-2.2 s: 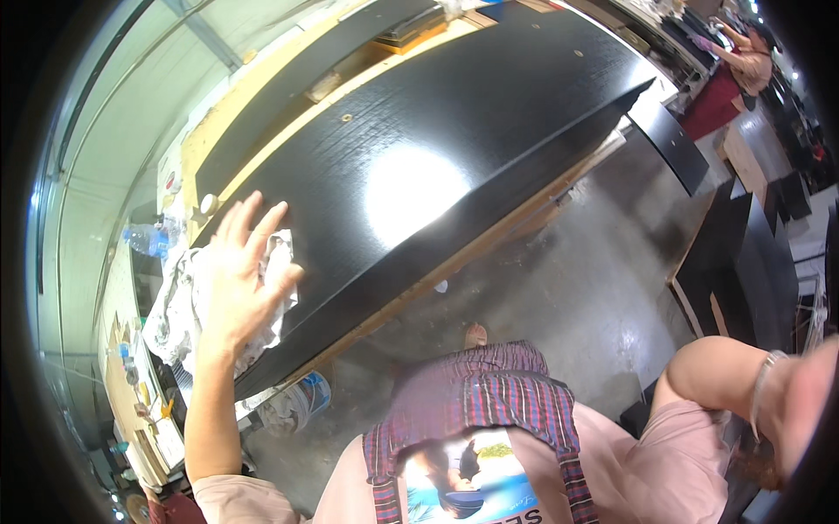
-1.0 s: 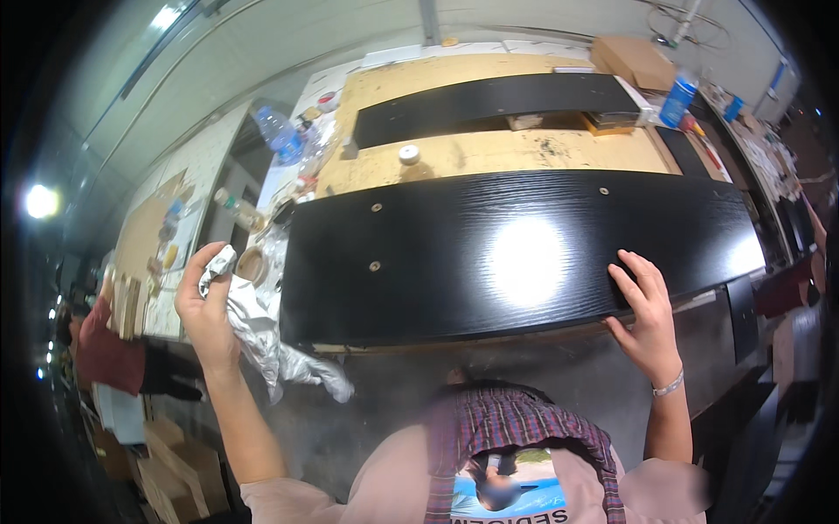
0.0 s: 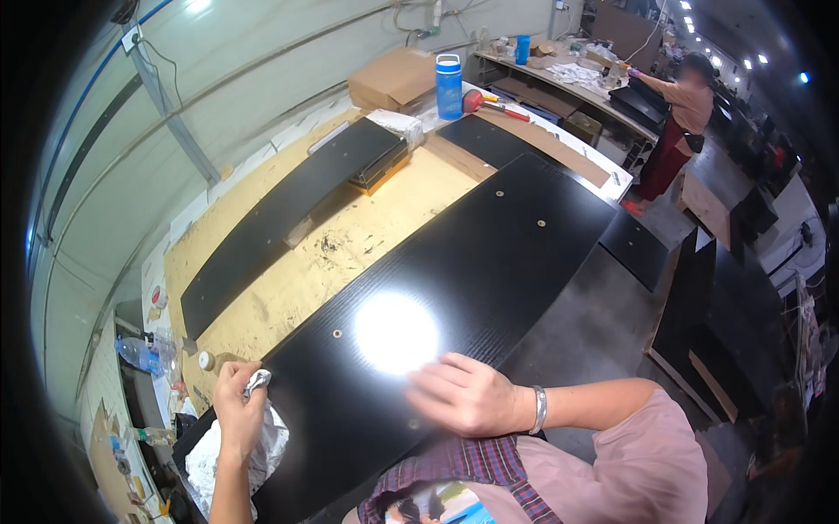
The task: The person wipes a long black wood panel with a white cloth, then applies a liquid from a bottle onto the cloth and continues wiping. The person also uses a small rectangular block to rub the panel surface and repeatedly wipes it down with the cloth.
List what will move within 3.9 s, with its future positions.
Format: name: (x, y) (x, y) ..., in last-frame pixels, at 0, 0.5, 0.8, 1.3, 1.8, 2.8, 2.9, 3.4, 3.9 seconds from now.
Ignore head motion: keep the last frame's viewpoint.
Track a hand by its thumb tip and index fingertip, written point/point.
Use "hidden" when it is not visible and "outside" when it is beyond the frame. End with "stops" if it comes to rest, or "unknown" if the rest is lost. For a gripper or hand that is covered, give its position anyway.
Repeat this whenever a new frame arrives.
long black wood panel: (413, 321) (354, 391) (325, 414) (233, 306) (274, 261) (479, 103) (465, 106) (416, 122) hidden
stained white cloth: (243, 445) (190, 514) outside (220, 518) outside (571, 337) (538, 252) (344, 257) (221, 498)
left hand: (258, 386)/(258, 366) (128, 477)/(110, 459) unknown
right hand: (436, 406)/(416, 392) (458, 393)/(434, 391) (457, 365)/(430, 362) (324, 153)/(334, 129) unknown

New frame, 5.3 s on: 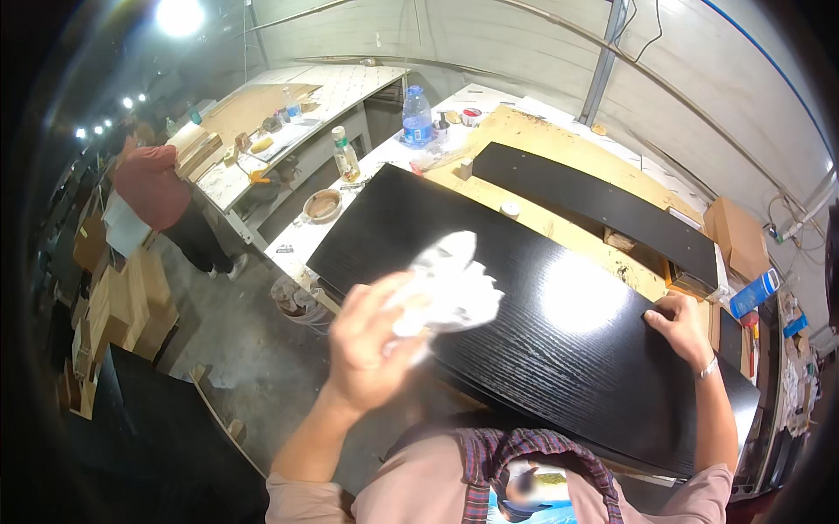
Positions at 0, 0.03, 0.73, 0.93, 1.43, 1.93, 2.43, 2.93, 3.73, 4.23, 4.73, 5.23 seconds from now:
long black wood panel: (544, 321) (544, 324) (531, 340) (525, 335) (523, 338) (524, 338) (523, 339) (526, 341) (538, 347) (539, 355) (616, 395) (616, 395)
stained white cloth: (446, 288) (461, 295) (421, 248) (387, 226) (386, 258) (389, 259) (395, 262) (460, 294) (522, 303) (423, 278) (499, 339) (747, 447)
left hand: (414, 332)/(417, 296) (432, 340)/(439, 304) (390, 296)/(393, 271) (374, 277)/(374, 249) (382, 331)/(380, 278) (380, 328)/(383, 278) (387, 332)/(391, 280) (435, 363)/(456, 321) (504, 368)/(520, 333) (401, 314)/(427, 296) (438, 262)/(449, 243) (437, 273)/(449, 253)
right hand: (646, 322)/(653, 314) (645, 324)/(652, 311) (607, 315)/(622, 318) (607, 316)/(621, 319) (610, 314)/(624, 319) (609, 313)/(625, 318) (608, 312)/(624, 319) (607, 310)/(622, 317) (604, 310)/(622, 320) (600, 310)/(616, 320) (488, 397)/(492, 365) (742, 446)/(745, 446)

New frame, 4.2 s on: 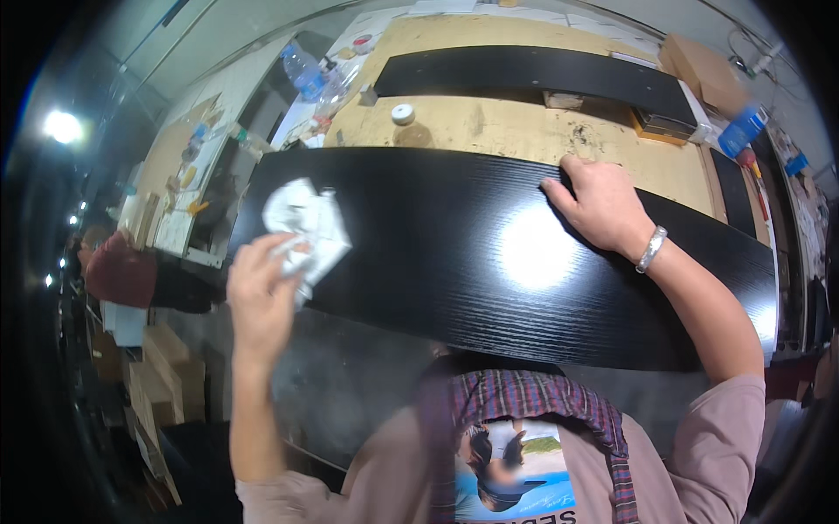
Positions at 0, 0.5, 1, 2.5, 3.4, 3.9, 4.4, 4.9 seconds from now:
long black wood panel: (511, 252) (581, 268) stops
stained white cloth: (307, 233) (407, 265) (786, 313) (610, 232) (598, 234) (265, 147) (267, 155) (262, 157)
left hand: (303, 281)/(317, 250) (321, 209)/(326, 183) (336, 217)/(342, 190) (559, 265)/(589, 224) (536, 243)/(564, 216) (233, 190)/(223, 175) (231, 212)/(236, 182) (236, 209)/(234, 191)
right hand: (544, 181)/(574, 186) (427, 335)/(410, 299) (780, 312)/(784, 311) (764, 261)/(765, 260) (761, 258)/(761, 261) (756, 265)/(763, 284) (761, 261)/(765, 269) (737, 264)/(741, 268)

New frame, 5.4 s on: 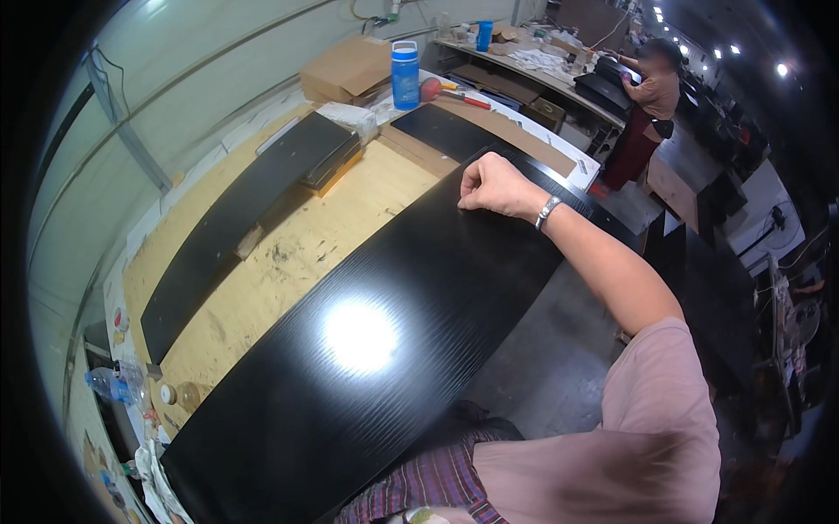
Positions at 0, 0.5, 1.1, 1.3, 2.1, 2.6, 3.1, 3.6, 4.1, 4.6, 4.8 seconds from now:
long black wood panel: (383, 334) (383, 334) (383, 334) (383, 334) (324, 381) (316, 379) (290, 417) stops
stained white cloth: (153, 482) (155, 482) (158, 483) (162, 494) outside outside outside outside outside outside outside
left hand: (179, 520)/(162, 508) (173, 514)/outside (176, 516)/outside (173, 523)/outside outside outside outside outside outside outside outside
right hand: (460, 209)/(468, 201) (466, 276)/(470, 255) (474, 266)/(474, 253) (467, 249)/(465, 243) (344, 256)/(364, 250) (347, 247)/(366, 240) (241, 374)/(219, 349) outside (139, 503)/(138, 494) (198, 393)/(194, 374) (180, 406)/(175, 397)

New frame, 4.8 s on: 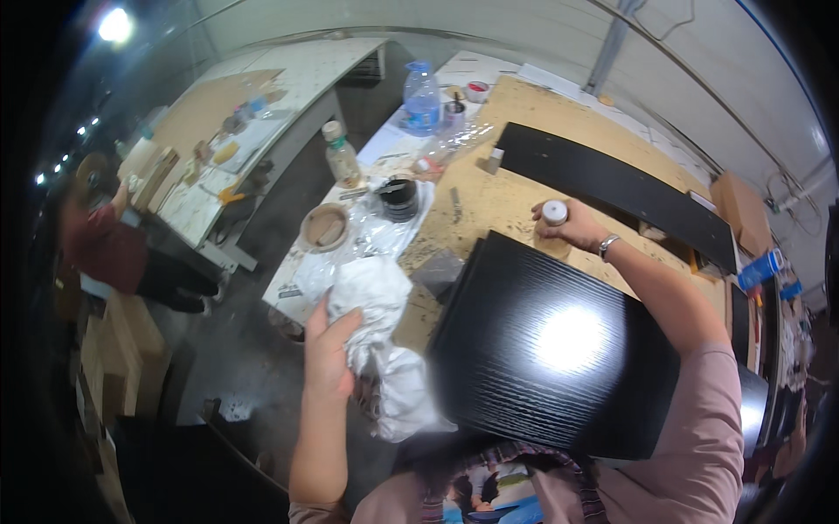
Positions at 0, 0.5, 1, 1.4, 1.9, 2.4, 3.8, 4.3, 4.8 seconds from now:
long black wood panel: (590, 354) (590, 354) (590, 354) (590, 354) (590, 354) (590, 354) (588, 358) (620, 423) (591, 371)
stained white cloth: (380, 341) (397, 336) (401, 338) (331, 380) (558, 403) (529, 405) (345, 347) (631, 339) (610, 344)
white-capped bottle of yellowish liquid: (552, 229) (466, 178) (466, 170) (530, 198) (560, 231) (590, 249) stops
left hand: (355, 313)/(347, 280) (371, 286)/(373, 259) (377, 294)/(381, 265) (310, 365)/(299, 309) (550, 438)/(588, 411) (516, 440)/(530, 418) (330, 283)/(329, 275) (749, 318)/(728, 234) (341, 308)/(331, 292)
right hand: (536, 232)/(533, 219) (418, 230)/(418, 219) (411, 224)/(412, 214) (513, 182)/(516, 178) (544, 235)/(550, 224) (618, 258)/(619, 265) (622, 294)/(631, 315) (648, 346)/(637, 289) (654, 372)/(656, 327)

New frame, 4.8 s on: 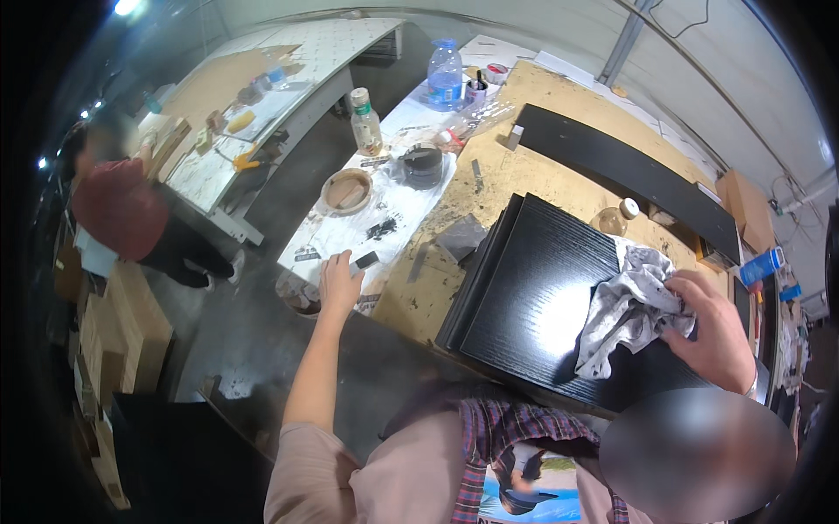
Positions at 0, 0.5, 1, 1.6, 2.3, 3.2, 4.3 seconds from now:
stained white cloth: (632, 304) (562, 278) stops
small black and white rectangular block: (363, 263) (477, 211) (678, 279) (631, 219) (450, 139) (440, 172) (438, 171)
thin metal blade: hidden hidden (410, 221) (414, 158) (418, 163) stops
left hand: (358, 273)/(348, 256) (457, 248)/(444, 215) (403, 219)/(410, 211) (400, 169)/(399, 164) (412, 159)/(410, 160) (404, 168)/(405, 169) (408, 172)/(407, 173)
right hand: (673, 331)/(675, 287) (500, 267)/(490, 235) (653, 280)/(668, 264) (575, 208)/(589, 180) (442, 144)/(444, 150) (449, 171)/(442, 173) (448, 167)/(440, 170)

